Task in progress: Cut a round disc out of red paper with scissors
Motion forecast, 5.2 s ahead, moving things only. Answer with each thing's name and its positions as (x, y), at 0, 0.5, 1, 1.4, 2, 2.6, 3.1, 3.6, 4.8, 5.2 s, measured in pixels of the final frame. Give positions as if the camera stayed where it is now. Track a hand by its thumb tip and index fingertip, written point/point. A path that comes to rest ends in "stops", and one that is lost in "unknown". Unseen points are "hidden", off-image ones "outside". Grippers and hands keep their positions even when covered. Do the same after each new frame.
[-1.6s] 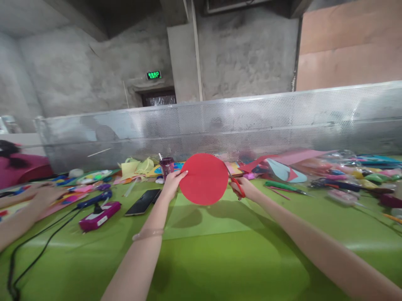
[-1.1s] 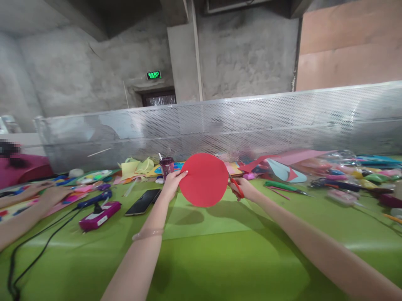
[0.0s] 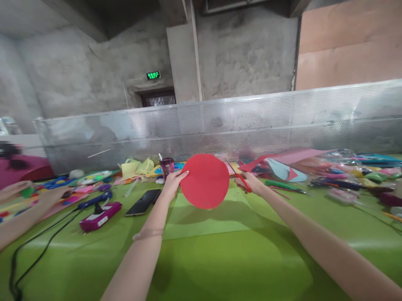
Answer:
red paper disc: (205, 181) (205, 181) (205, 181) (206, 181) (206, 181) (206, 182) (206, 181) (205, 182) (206, 184) (199, 172)
red-handled scissors: (239, 177) (237, 179) (236, 179) (237, 179) (236, 179) (237, 180) (236, 179) (237, 180) (238, 181) (245, 194)
right hand: (235, 181)/(240, 185) (232, 183)/(237, 185) (231, 183)/(237, 186) (230, 183)/(236, 186) (229, 183)/(235, 185) (230, 182)/(234, 185) (230, 182)/(236, 186) (231, 183)/(238, 188) (234, 186)/(240, 190) (237, 196)/(246, 204)

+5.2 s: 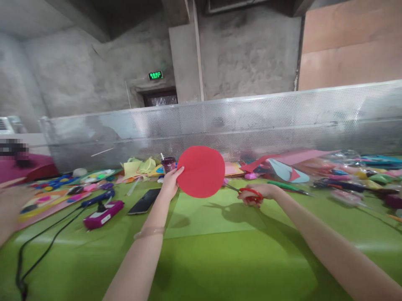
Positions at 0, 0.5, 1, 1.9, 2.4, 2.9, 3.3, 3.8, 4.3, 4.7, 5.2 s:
red paper disc: (201, 171) (206, 180) (215, 196) (210, 170) stops
red-handled scissors: (246, 194) (247, 176) (240, 173) (243, 176) (238, 179) stops
left hand: (185, 167)/(185, 165) (190, 171)/(191, 170) (202, 180)/(204, 179) (194, 171)/(195, 169) stops
right hand: (238, 197)/(247, 204) (240, 180)/(244, 184) (230, 176)/(234, 179) (236, 179)/(240, 185) (231, 181)/(236, 187) stops

